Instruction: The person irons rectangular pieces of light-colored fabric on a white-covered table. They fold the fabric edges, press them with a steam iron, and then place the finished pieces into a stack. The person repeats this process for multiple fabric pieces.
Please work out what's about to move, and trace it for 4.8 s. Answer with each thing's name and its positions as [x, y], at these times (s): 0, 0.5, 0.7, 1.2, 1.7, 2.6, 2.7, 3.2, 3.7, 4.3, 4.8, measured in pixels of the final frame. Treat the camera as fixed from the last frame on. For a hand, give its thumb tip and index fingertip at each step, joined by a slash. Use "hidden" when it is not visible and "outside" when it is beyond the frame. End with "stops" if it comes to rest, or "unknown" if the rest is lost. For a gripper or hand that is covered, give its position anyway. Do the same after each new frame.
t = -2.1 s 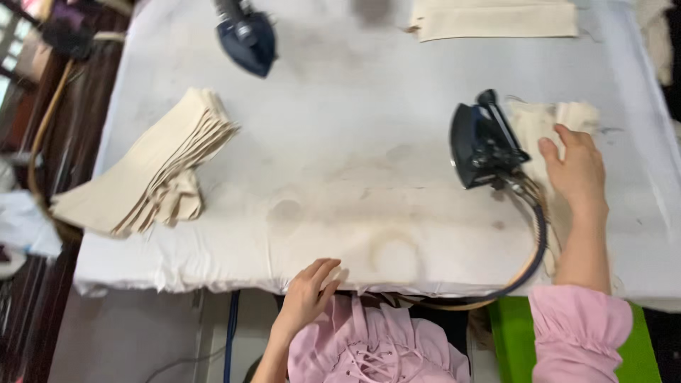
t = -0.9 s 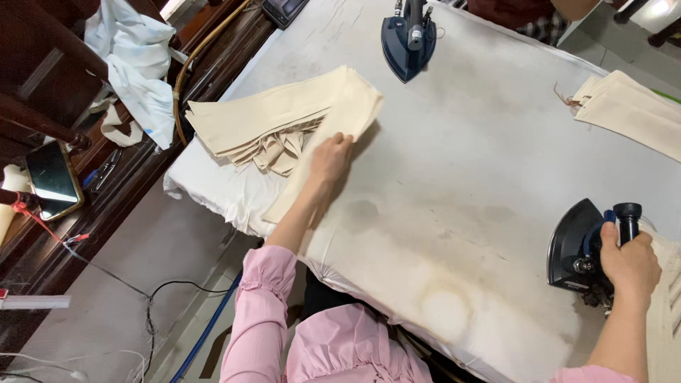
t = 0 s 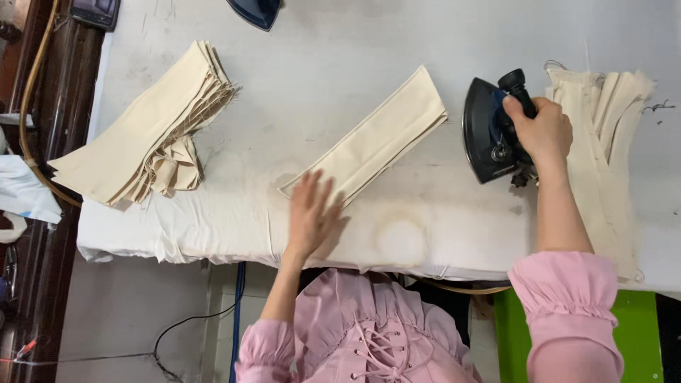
black steam iron with hose: [498, 130] [383, 145] [402, 120] [382, 140] [323, 191] [520, 125] stops
cream fabric strip: [367, 144] [361, 140] [361, 140] [361, 140] [361, 140] [363, 149] [359, 155] [363, 229] [373, 185] stops
left hand: [347, 210]/[331, 180] [240, 213]/[232, 203] [240, 215]/[233, 204] [222, 229]/[217, 217] [207, 238]/[193, 233] [349, 192]/[356, 196] [350, 196]/[352, 198] [294, 215]/[314, 201] [304, 193]/[308, 183] [358, 191]/[364, 178] [359, 194]/[361, 180]
right hand: [508, 98]/[521, 120] [364, 126]/[395, 131] [385, 95]/[415, 104] [359, 129]/[392, 123] [287, 200]/[317, 183] [523, 98]/[552, 74] [479, 129]/[496, 97] [422, 198]/[412, 194] [431, 156]/[431, 153] [427, 163]/[432, 171] [438, 185]/[428, 172]

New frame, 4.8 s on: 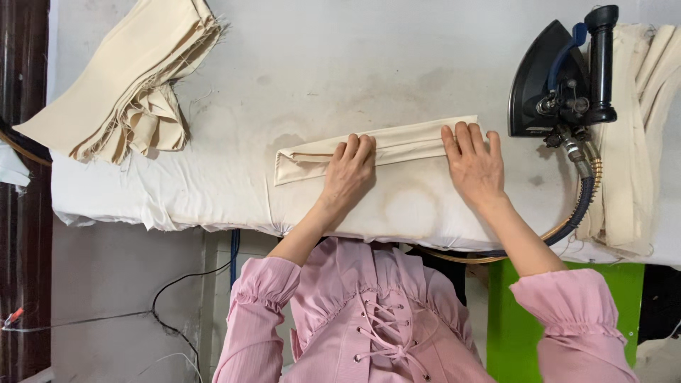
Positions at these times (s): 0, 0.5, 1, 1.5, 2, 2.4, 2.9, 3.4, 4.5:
black steam iron with hose: [559, 83] [559, 83] [559, 83] [559, 83] [546, 78] [532, 100] [455, 128] [454, 123] [371, 141]
cream fabric strip: [381, 147] [381, 145] [376, 149] [376, 146] [381, 147] [376, 146] [378, 145] [366, 137] [351, 140]
left hand: [367, 156]/[370, 140] [364, 157]/[367, 140] [395, 160]/[403, 134] [413, 155]/[429, 128] [397, 142]/[424, 124] [415, 147]/[424, 126] [376, 157]/[386, 145] [290, 147]/[293, 146] [282, 164]/[286, 156]
right hand: [455, 148]/[445, 133] [455, 151]/[443, 130] [456, 152]/[450, 134] [458, 149]/[448, 134] [572, 28]/[595, 39] [548, 76]/[559, 102] [445, 104]/[481, 122] [450, 109]/[489, 119] [349, 147]/[382, 132]

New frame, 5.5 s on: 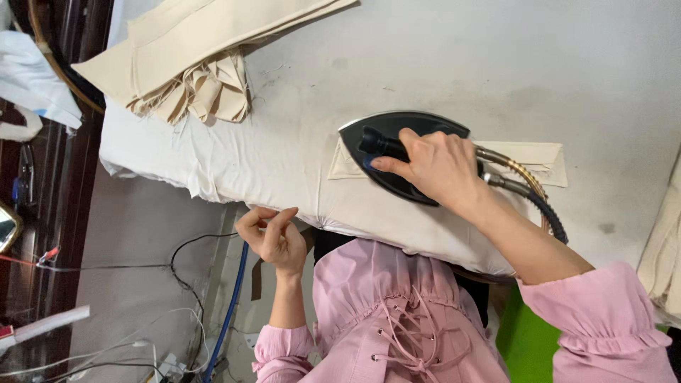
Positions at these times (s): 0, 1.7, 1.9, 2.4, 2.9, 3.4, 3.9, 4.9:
black steam iron with hose: [406, 154] [654, 125] [654, 125] [643, 128] [680, 138] [532, 162] [627, 106] [606, 105]
cream fabric strip: [452, 162] hidden outside stops
cream fabric strip: [229, 34] [233, 20] [242, 23] [473, 126] [483, 158] [496, 137] [497, 148] [491, 142]
left hand: [275, 217]/[297, 208] [246, 48]/[240, 46] [246, 41]/[241, 46] [484, 162]/[488, 155] [417, 211]/[425, 185] [423, 204]/[431, 176] [273, 192]/[274, 180] [429, 223]/[438, 207]

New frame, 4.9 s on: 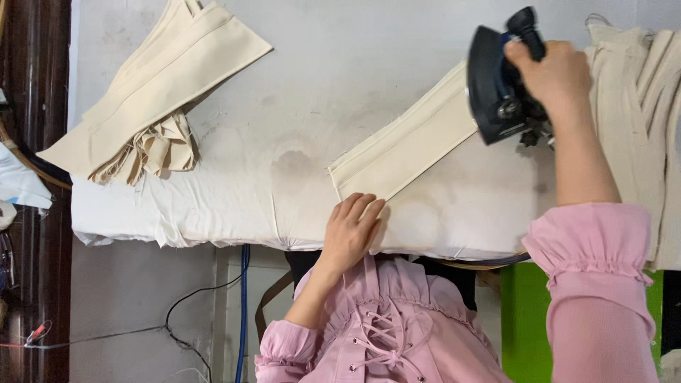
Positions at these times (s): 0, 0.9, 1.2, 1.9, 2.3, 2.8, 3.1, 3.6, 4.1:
black steam iron with hose: [505, 83] [573, 81] stops
cream fabric strip: [420, 136] [420, 151] [422, 172] [409, 191] [386, 201] [406, 178] [405, 162] [416, 160] [412, 167]
left hand: [377, 218]/[380, 202] [362, 223]/[383, 213] [437, 289]/[476, 252] [385, 219]/[388, 206] [379, 222]/[386, 217] [355, 176]/[360, 165] [328, 158]/[328, 156] [379, 147]/[380, 141] [371, 176]/[377, 169]
right hand: [508, 46]/[538, 67] [474, 113]/[469, 107] [403, 105]/[387, 91] [439, 228]/[438, 210] [455, 218]/[446, 211] [449, 169]/[450, 159] [455, 136]/[450, 129] [468, 126]/[462, 138] [476, 145]/[478, 152]

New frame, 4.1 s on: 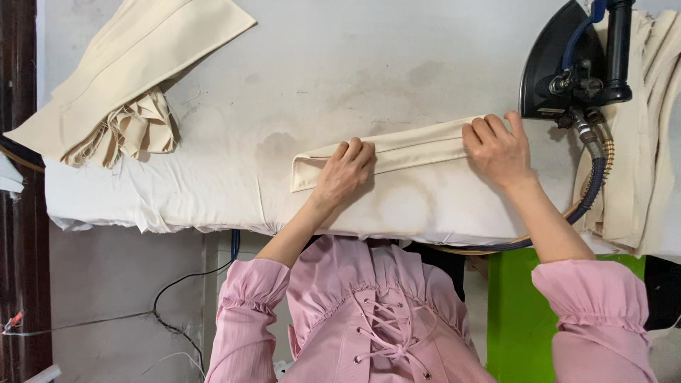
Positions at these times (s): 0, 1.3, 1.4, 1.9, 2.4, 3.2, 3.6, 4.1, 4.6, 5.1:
black steam iron with hose: [572, 64] [572, 64] [572, 64] [541, 102] [472, 125] [439, 147] [344, 156] [350, 157] [538, 71] [549, 67]
cream fabric strip: [404, 151] [392, 153] [391, 152] [391, 152] [398, 152] [380, 157] [400, 150] [400, 150] [399, 147] [395, 154]
left hand: [362, 159]/[369, 152] [432, 146]/[443, 126] [432, 144]/[446, 122] [424, 144]/[446, 123] [338, 155]/[345, 149] [296, 172]/[297, 166] [254, 205]/[274, 189] [245, 221]/[265, 204] [301, 162]/[290, 142] [157, 94]/[129, 69]
right hand: [470, 128]/[471, 135] [537, 103]/[544, 74] [600, 47]/[629, 25] [582, 74]/[569, 102] [467, 95]/[502, 124] [430, 156]/[457, 137] [319, 183]/[359, 159] [325, 175]/[367, 159] [554, 31]/[589, 51] [419, 165]/[420, 142]

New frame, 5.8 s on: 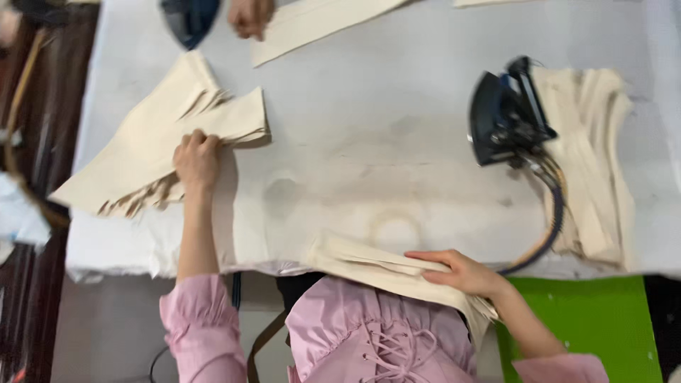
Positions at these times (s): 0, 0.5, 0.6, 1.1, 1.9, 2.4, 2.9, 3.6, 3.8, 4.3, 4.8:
black steam iron with hose: [509, 117] [509, 117] [509, 117] [509, 117] [435, 147] [449, 104] [325, 195] [477, 116] [505, 119] [494, 126] [494, 126]
cream fabric strip: [404, 273] [655, 121] [615, 134] [610, 156] [610, 156] [610, 156] [610, 156] [610, 156] [610, 156] hidden hidden
cream fabric strip: [176, 144] [371, 184] [370, 184] [369, 173] [373, 157] [373, 157] [373, 157] [372, 161] [372, 163] [354, 207] [366, 224]
left hand: [219, 142]/[215, 145] [389, 182]/[388, 176] [385, 193]/[389, 179] [387, 203]/[388, 176] [295, 216]/[296, 201] [218, 257]/[221, 244] [220, 253]/[221, 245] [341, 238]/[339, 225] [360, 237]/[354, 219] [337, 265]/[340, 262] [279, 219]/[288, 206]
right hand: [424, 275]/[408, 252] [671, 136]/outside [633, 150]/[652, 121] [542, 118]/[563, 102] [429, 128]/[459, 140] [439, 75]/[466, 94] [301, 214]/[335, 200] [477, 81]/[502, 108] [522, 76]/[537, 100] [415, 236]/[404, 182] [432, 181]/[428, 183]

